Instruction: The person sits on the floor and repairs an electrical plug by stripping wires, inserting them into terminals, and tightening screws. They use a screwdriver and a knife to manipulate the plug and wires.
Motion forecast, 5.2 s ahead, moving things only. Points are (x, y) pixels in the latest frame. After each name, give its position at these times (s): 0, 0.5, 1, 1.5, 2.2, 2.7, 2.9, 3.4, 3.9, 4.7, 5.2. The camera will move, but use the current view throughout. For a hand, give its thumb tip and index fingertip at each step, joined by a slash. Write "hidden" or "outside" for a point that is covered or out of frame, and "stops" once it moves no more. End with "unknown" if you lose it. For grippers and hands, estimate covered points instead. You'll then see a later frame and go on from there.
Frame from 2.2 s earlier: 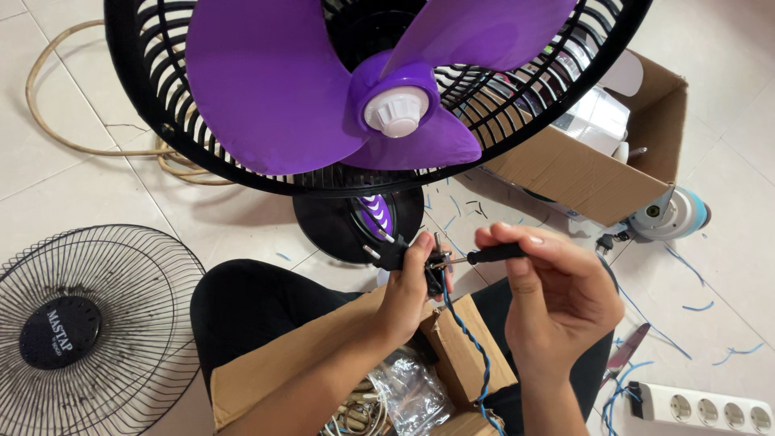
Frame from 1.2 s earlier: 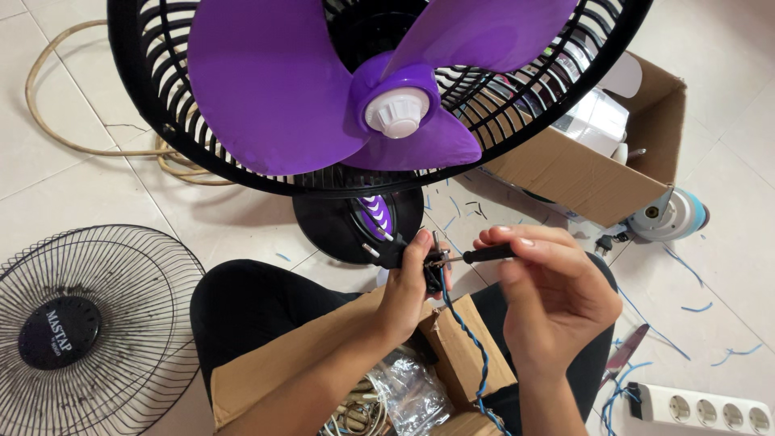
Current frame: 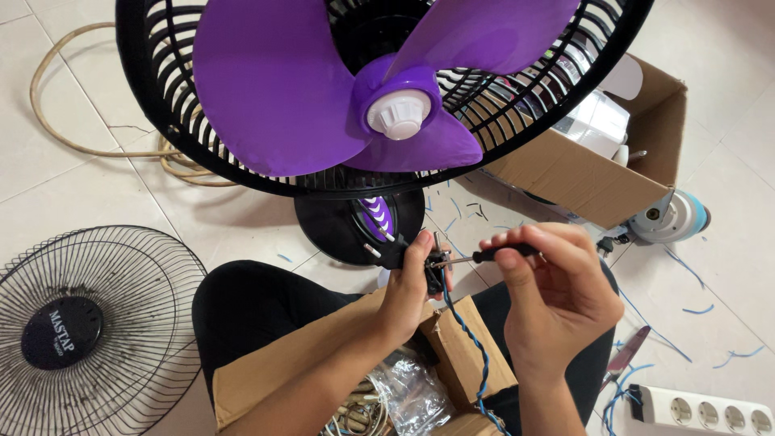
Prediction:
small black-handled screwdriver: (494, 254) (492, 253) (491, 252) (490, 255) (492, 265) (494, 271) hidden hidden hidden hidden hidden
open black plug with twisted blue wire: (437, 265) (437, 267) (436, 268) (441, 264) (434, 260) (453, 234) (441, 222) (423, 224) (434, 225) (426, 225) (396, 222)
black molded plug with cut cord: (391, 253) (394, 251) (401, 249) (401, 252) (387, 249) (359, 225) (356, 225) (371, 221) (378, 230) (385, 224) (365, 223)
left hand: (422, 232)/(447, 265) (423, 233)/(443, 265) (426, 231)/(444, 252) (429, 232)/(447, 260) (416, 226)/(449, 268) (387, 208)/(388, 207) (385, 225)/(408, 202) (418, 229)/(446, 227) (423, 227)/(450, 235) (409, 214)/(440, 221) (383, 220)/(408, 238)
right hand: (505, 250)/(525, 227) (574, 235)/(568, 228) (440, 276)/(436, 249) (464, 260)/(469, 247) (466, 278)/(469, 288) (468, 258)/(464, 279) (454, 250)/(451, 267) (441, 256)/(442, 265) (521, 225)/(509, 220) (490, 258)/(489, 255) (463, 248)/(465, 241)

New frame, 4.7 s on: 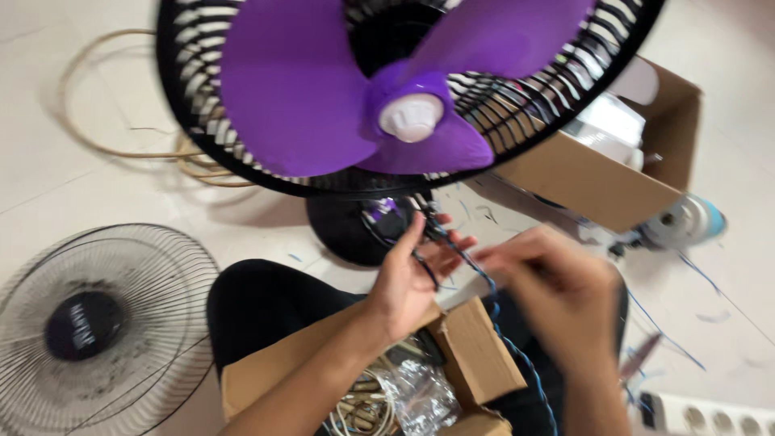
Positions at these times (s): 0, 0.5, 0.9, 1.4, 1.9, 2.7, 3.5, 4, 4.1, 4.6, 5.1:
small black-handled screwdriver: hidden hidden hidden (462, 239) (540, 251) (515, 255) (494, 251) (491, 241) (492, 244) (494, 242) (497, 249)
open black plug with twisted blue wire: (431, 225) (402, 223) (399, 224) (416, 234) (434, 250) (433, 249) (435, 250) stops
black molded plug with cut cord: (390, 224) (370, 224) (369, 219) (384, 223) (399, 232) (396, 233) (398, 235) stops
left hand: (414, 215)/(446, 222) (388, 220)/(414, 239) (383, 209)/(406, 236) (394, 216)/(437, 232) (421, 233)/(454, 250) (421, 237)/(452, 244) (426, 238)/(449, 243) (429, 236)/(452, 243) (427, 236)/(451, 244) (430, 237)/(448, 245) (432, 239)/(453, 252)
right hand: (494, 260)/(494, 256) (470, 250)/(472, 243) (457, 265)/(455, 255) (457, 238)/(448, 235) (554, 246)/(558, 228) (512, 255)/(535, 240) (501, 253)/(533, 246) (509, 249)/(525, 227) (501, 254)/(524, 228) (519, 243)/(531, 234) (520, 246)/(546, 240)

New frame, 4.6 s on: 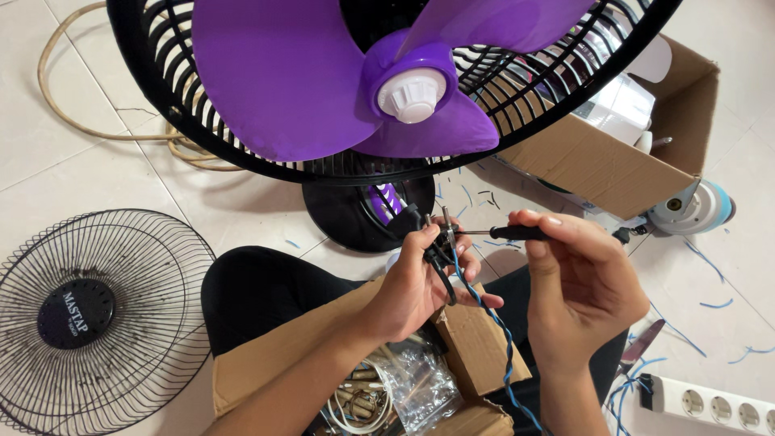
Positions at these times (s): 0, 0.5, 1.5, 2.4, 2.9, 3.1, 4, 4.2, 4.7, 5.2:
small black-handled screwdriver: (506, 233) (510, 240) (510, 242) (525, 245) (523, 253) (522, 251) (520, 265) (525, 260) (527, 257) (542, 282)
open black plug with twisted blue wire: (443, 239) (447, 243) (451, 242) (454, 246) (453, 247) stops
black molded plug with cut cord: (404, 223) (408, 226) (412, 223) (413, 230) (410, 233) (413, 235) (415, 235) (414, 233) (412, 229) (414, 237)
left hand: (437, 225)/(455, 234) (438, 228)/(461, 241) (444, 230)/(464, 247) (444, 237)/(467, 240) (444, 242)/(465, 250) stops
right hand: (534, 234)/(547, 224) (535, 237)/(563, 232) (540, 241)/(548, 232) (545, 259)/(575, 244) (546, 251)/(569, 258) (550, 254)/(569, 250) (524, 269)/(562, 274) (539, 265)/(568, 268) (547, 268)/(569, 257) (549, 295)/(599, 285)

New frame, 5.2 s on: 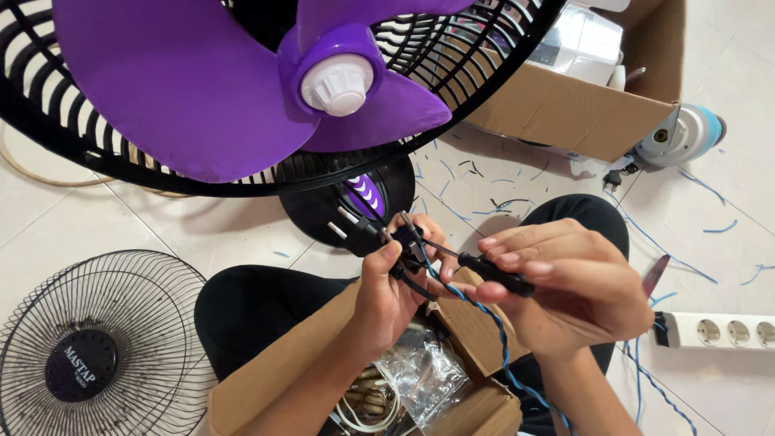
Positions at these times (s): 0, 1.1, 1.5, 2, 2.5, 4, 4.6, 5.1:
small black-handled screwdriver: (480, 266) (477, 250) (486, 264) (487, 265) (492, 264) (587, 286) (589, 279) (589, 279)
open black plug with twisted blue wire: (409, 243) (419, 250) (436, 259) (443, 262) (443, 258) (428, 242) (427, 243) (402, 250)
black molded plug with cut cord: (362, 237) (372, 244) (390, 252) (399, 253) (397, 241) (392, 227) (388, 221) (360, 230)
steel kitchen knife: (651, 281) (651, 281) (651, 281) (651, 281) (651, 281) (651, 281) (631, 293) (591, 301)
left hand: (396, 238)/(423, 241) (407, 249)/(427, 253) (428, 253)/(446, 268) (441, 261)/(449, 272) (434, 252)/(449, 253) (419, 233)/(438, 243) (412, 225)/(439, 241) (378, 224)/(420, 249)
right hand: (487, 280)/(537, 261) (491, 258)/(509, 250) (503, 271)/(518, 270) (518, 294)/(519, 277) (529, 282)/(561, 276) (577, 294)/(601, 279) (597, 327)/(609, 337) (716, 334)/(717, 338)

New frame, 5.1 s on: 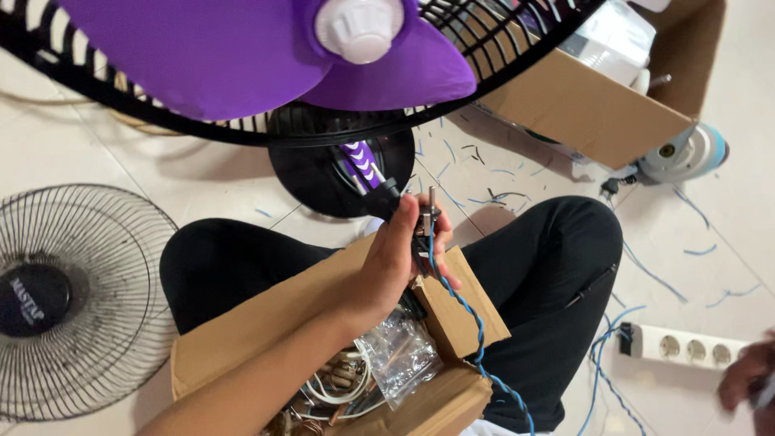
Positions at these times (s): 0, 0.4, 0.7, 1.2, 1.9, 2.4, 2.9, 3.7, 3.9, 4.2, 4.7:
steel kitchen knife: (600, 304) (552, 308) (546, 309) (559, 307) (544, 316) (544, 311) (552, 297) (546, 300) (551, 289) (545, 288) (541, 292)
left hand: (406, 196)/(443, 228) (402, 201)/(431, 233) (402, 201)/(431, 236) (407, 200)/(436, 245) (419, 204)/(442, 242) (422, 200)/(435, 240) (413, 199)/(438, 243) (409, 195)/(438, 237) stops
right hand: (714, 350)/(714, 354) (633, 374)/(650, 358) (628, 381)/(650, 369) (628, 396)/(650, 378) (635, 383)/(614, 382) (649, 383)/(637, 375) (652, 355)/(641, 353) (647, 342)/(630, 343) (638, 325)/(629, 346) (647, 342)/(637, 341) (641, 351)/(629, 351)

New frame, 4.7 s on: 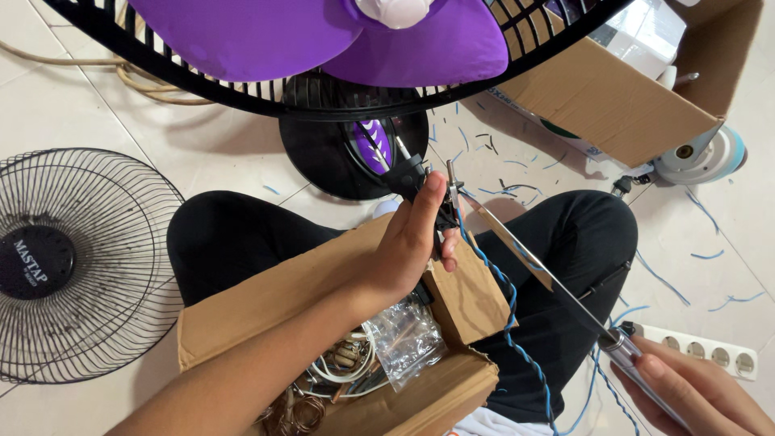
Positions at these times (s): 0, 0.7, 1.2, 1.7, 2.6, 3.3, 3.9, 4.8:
open black plug with twisted blue wire: (448, 202) (448, 208) (448, 204) (453, 205) (452, 207) (461, 216) (456, 211) (465, 212)
black molded plug with cut cord: (406, 176) (402, 191) (397, 195) (405, 189) (404, 187) (417, 186) (412, 188) (418, 204)
steel kitchen knife: (558, 285) (542, 317) (512, 330) (539, 321) (539, 313) (596, 271) (624, 210) (517, 351)
left hand: (432, 176)/(452, 224) (441, 187)/(454, 212) (437, 191)/(459, 207) (440, 190)/(460, 211) (438, 182)/(457, 221) (453, 188)/(458, 238) (445, 188)/(456, 233) (458, 207)/(466, 213)
right hand: (644, 351)/(629, 351) (625, 401)/(606, 387) (586, 405)/(550, 434) (609, 401)/(604, 380) (610, 389)/(599, 360) (659, 323)/(661, 293) (575, 267)/(579, 250) (597, 426)/(560, 435)

